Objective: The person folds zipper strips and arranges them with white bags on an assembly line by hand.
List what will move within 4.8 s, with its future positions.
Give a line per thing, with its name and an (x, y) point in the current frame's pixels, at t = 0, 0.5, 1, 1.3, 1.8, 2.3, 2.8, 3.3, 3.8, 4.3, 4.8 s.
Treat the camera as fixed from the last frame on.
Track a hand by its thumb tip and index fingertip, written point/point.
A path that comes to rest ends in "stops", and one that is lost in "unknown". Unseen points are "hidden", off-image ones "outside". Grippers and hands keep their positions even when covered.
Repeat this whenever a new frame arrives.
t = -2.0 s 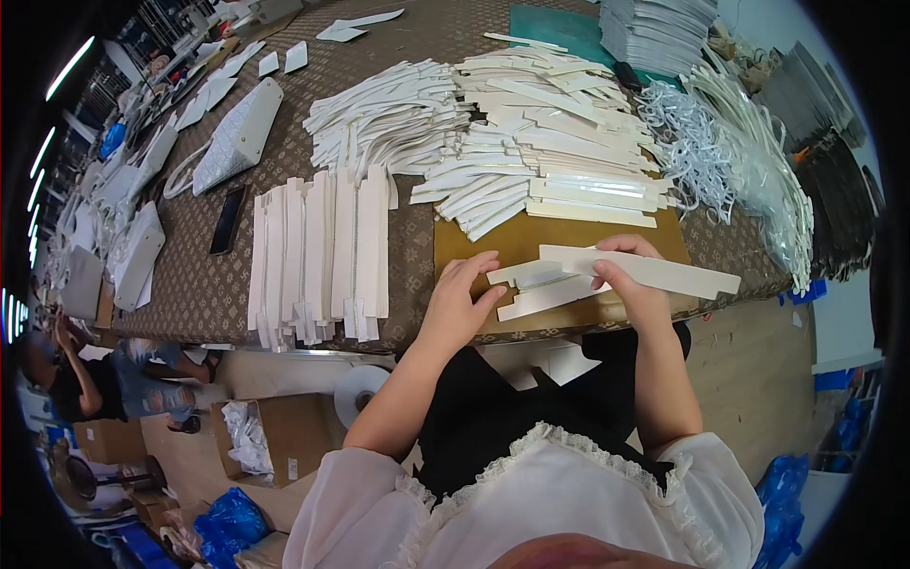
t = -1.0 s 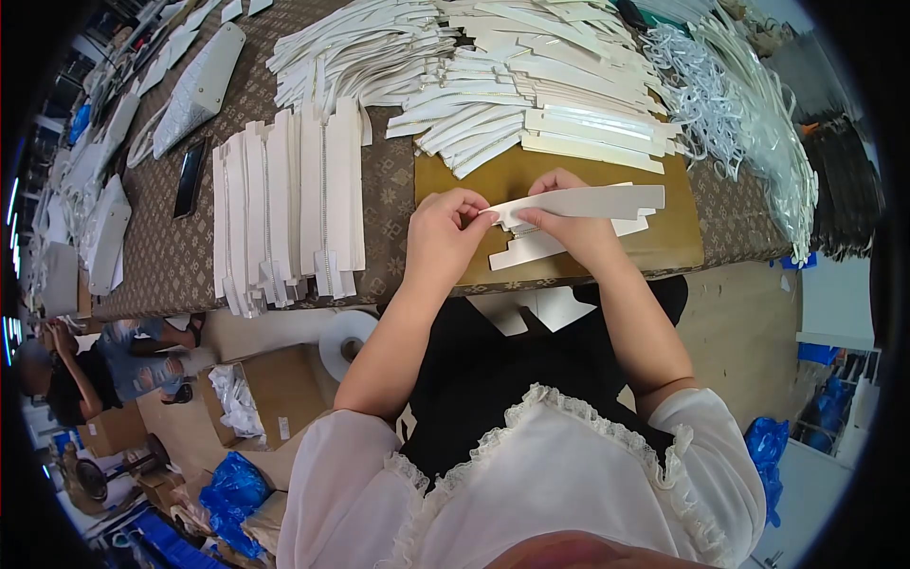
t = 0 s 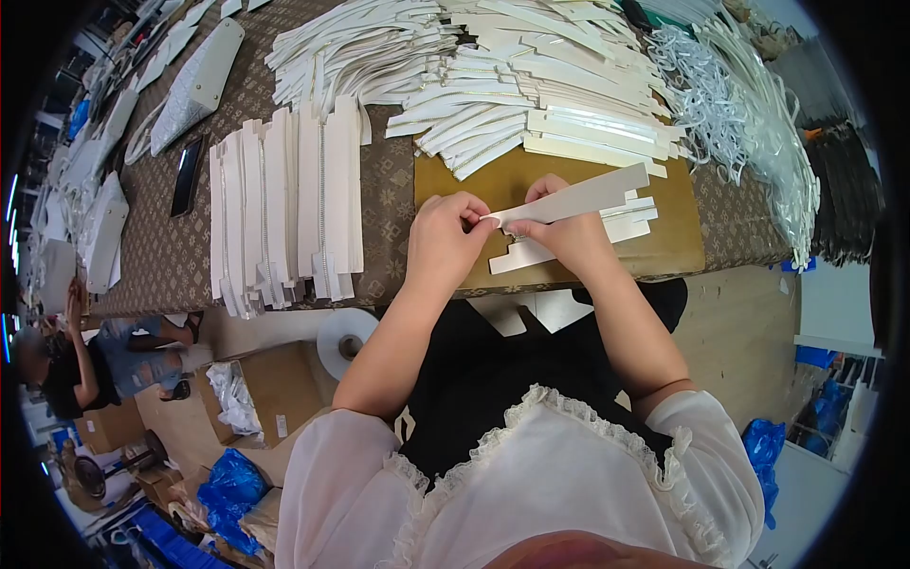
cream notched strip: (572, 201) (564, 196) (561, 184) (560, 181) (570, 196) (570, 207) (568, 209) (566, 209) (566, 210) (570, 207) (573, 206)
left hand: (491, 224)/(481, 216) (491, 223)/(481, 212) (489, 223)/(478, 220) (488, 228)/(481, 204) (502, 284)/(506, 249) (523, 282)/(519, 223) (523, 282)/(519, 225) (527, 279)/(523, 224) (542, 271)/(535, 215) (568, 272)/(561, 216) (572, 273)/(564, 216)
right hand: (513, 226)/(535, 207) (513, 229)/(535, 206) (511, 229)/(535, 208) (512, 229)/(535, 208) (528, 217)/(540, 202) (576, 206)/(590, 203) (574, 207)/(590, 204) (574, 209)/(587, 204) (574, 210)/(587, 203) (633, 192)/(643, 198) (629, 190)/(642, 198)

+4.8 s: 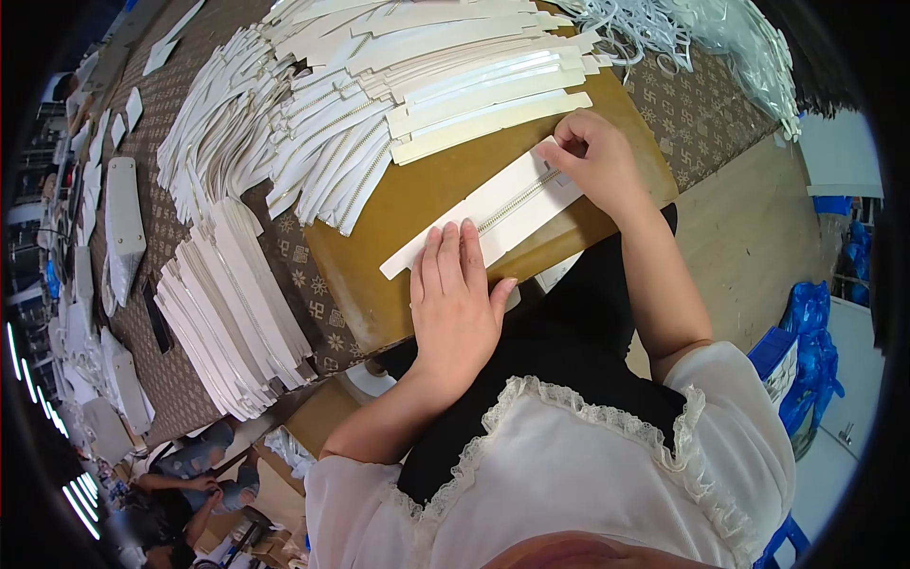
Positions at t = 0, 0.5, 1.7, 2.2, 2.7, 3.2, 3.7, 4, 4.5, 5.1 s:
cream notched strip: (476, 203) (475, 204) (481, 198) (468, 211) (447, 226) (437, 261) (454, 477) (447, 331) (450, 330) (458, 356)
zipper with cream strip attached: (500, 228) (500, 228) (500, 228) (500, 228) (468, 248) (489, 222) (536, 330) (503, 261) (493, 282) (500, 310)
right hand: (542, 147)/(564, 150) (544, 153)/(569, 152) (554, 146)/(566, 144) (564, 136)/(568, 126) (560, 195)/(537, 148) (506, 247)/(473, 199) (549, 414)/(534, 400) (499, 245)/(500, 222) (482, 282)/(479, 263) (484, 312)/(486, 298)

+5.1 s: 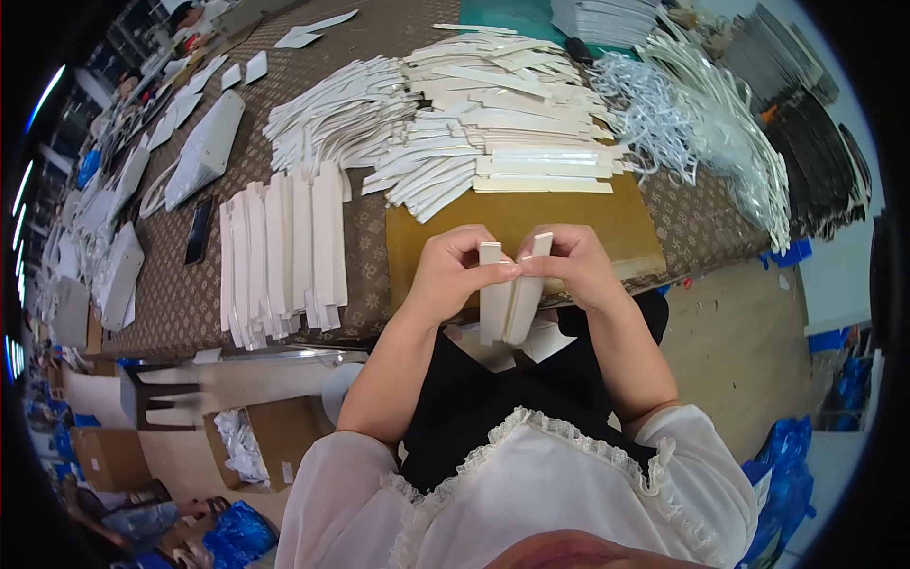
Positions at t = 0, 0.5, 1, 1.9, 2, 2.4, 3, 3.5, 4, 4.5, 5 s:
cream notched strip: (493, 296) (503, 262) (301, 214) (301, 205) (304, 243) stops
zipper with cream strip attached: (520, 302) (526, 281) (327, 228) (327, 210) (323, 242) stops
white zipper with metal teeth: hidden hidden hidden hidden hidden (448, 196) (447, 189) (391, 182) (493, 236) (512, 251) (515, 252)
left hand: (514, 272)/(503, 264) (517, 283)/(513, 253) (314, 234)/(286, 206) (344, 229)/(323, 208) (363, 223)/(349, 203) (435, 219)/(432, 213) (421, 210)/(423, 205) (372, 181)/(382, 153) (433, 233)/(433, 215) (460, 267)/(458, 248) (456, 264)/(454, 250)
right hand: (521, 266)/(523, 260) (540, 235)/(537, 230) (560, 191)/(554, 180) (558, 195)/(555, 191) (556, 194)/(553, 192) (550, 197)/(550, 197) (547, 199)/(551, 199) (492, 231)/(502, 183) (546, 251)/(530, 217) (560, 244)/(557, 238) (514, 192)/(510, 174)

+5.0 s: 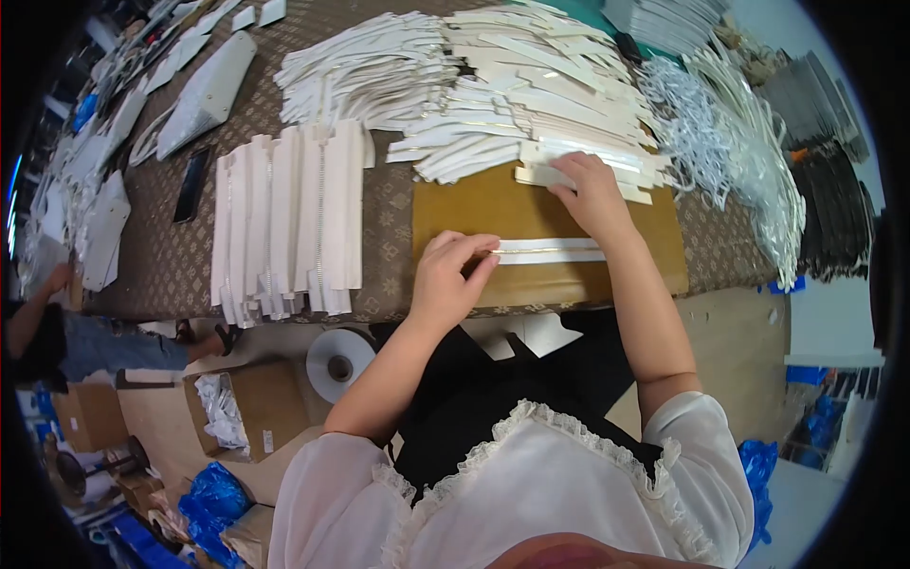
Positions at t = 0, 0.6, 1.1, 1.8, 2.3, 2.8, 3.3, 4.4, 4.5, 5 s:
cream notched strip: hidden (576, 176) (583, 177) (585, 167) (579, 126) (563, 132) (678, 206) (576, 287) (574, 283) (572, 279)
left hand: (492, 259)/(493, 243) (541, 179)/(539, 169) (546, 184)/(548, 179) (529, 161)/(535, 155) (517, 144)/(519, 140) (516, 144)/(520, 126) (511, 268)/(503, 201) (487, 301)/(485, 291) (485, 298)/(486, 286) (485, 299)/(486, 283)
right hand: (560, 188)/(559, 168) (566, 183)/(566, 177) (564, 176)/(562, 170) (545, 163)/(544, 154) (680, 94)/(668, 96) (643, 161)/(658, 110) (657, 191)/(660, 179) (532, 287)/(552, 276) (535, 284)/(553, 271) (531, 282)/(548, 268)

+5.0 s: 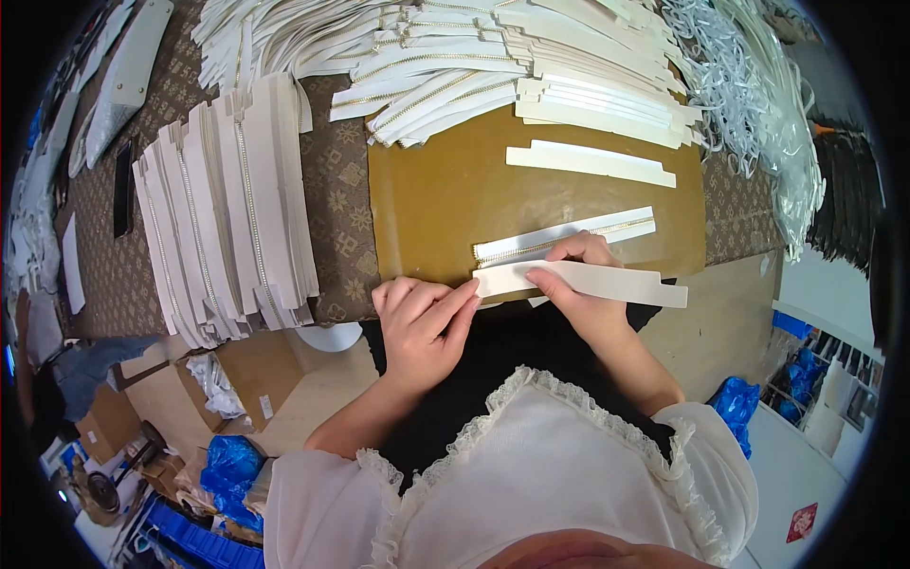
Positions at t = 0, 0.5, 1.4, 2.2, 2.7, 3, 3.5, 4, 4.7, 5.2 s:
cream notched strip: (582, 279) (579, 278) (575, 273) (562, 260) (559, 260) (558, 260) (558, 261) (558, 261) (556, 261) (568, 257)
right hand: (530, 274)/(552, 258) (526, 272)/(550, 259) (553, 269)/(570, 259) (616, 258)/(631, 251) (616, 259)/(632, 257) (616, 259)/(632, 257) (617, 263)/(632, 263) (616, 262)/(632, 260) (615, 259)/(630, 257) (627, 257)/(640, 255)

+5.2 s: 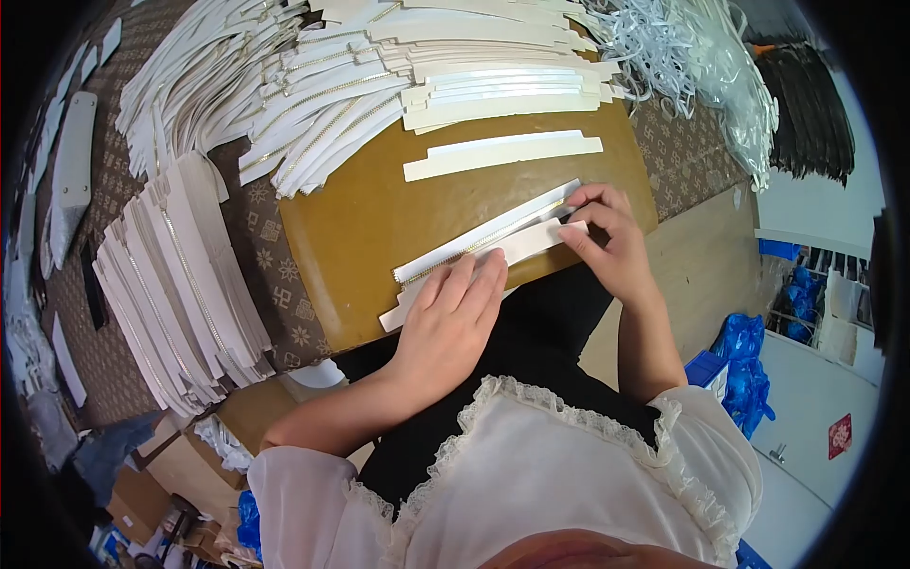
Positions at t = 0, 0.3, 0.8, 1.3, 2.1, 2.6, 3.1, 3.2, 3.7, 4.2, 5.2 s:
white zipper with metal teeth: (488, 233) (488, 233) (488, 233) (488, 233) (488, 233) (488, 233) (466, 238) (537, 228) (461, 248) (468, 239) (468, 239)
cream notched strip: (503, 252) (506, 251) (506, 246) (463, 272) (489, 254) (489, 254) (458, 259) (432, 282) (454, 225) stops
cream notched strip: (503, 151) (503, 151) (503, 151) (503, 151) (503, 151) (503, 151) (503, 151) (503, 151) (503, 151) (511, 147) (437, 154)
left hand: (482, 314)/(498, 268) (482, 317)/(501, 266) (487, 312)/(507, 261) (520, 291)/(540, 242) (471, 313)/(478, 274) (410, 338)/(404, 309) (416, 317)/(397, 287) (416, 327)/(390, 296) (401, 295)/(372, 256) (411, 215)/(385, 190) (394, 188)/(398, 175)
right hand: (560, 240)/(574, 234) (572, 236)/(587, 232) (569, 234)/(584, 232) (568, 232)/(582, 231) (548, 262)/(548, 230) (545, 259)/(544, 230) (471, 268)/(455, 240) (434, 299)/(404, 273) (543, 188)/(557, 146) (457, 159)/(447, 141) (427, 180)/(419, 178)

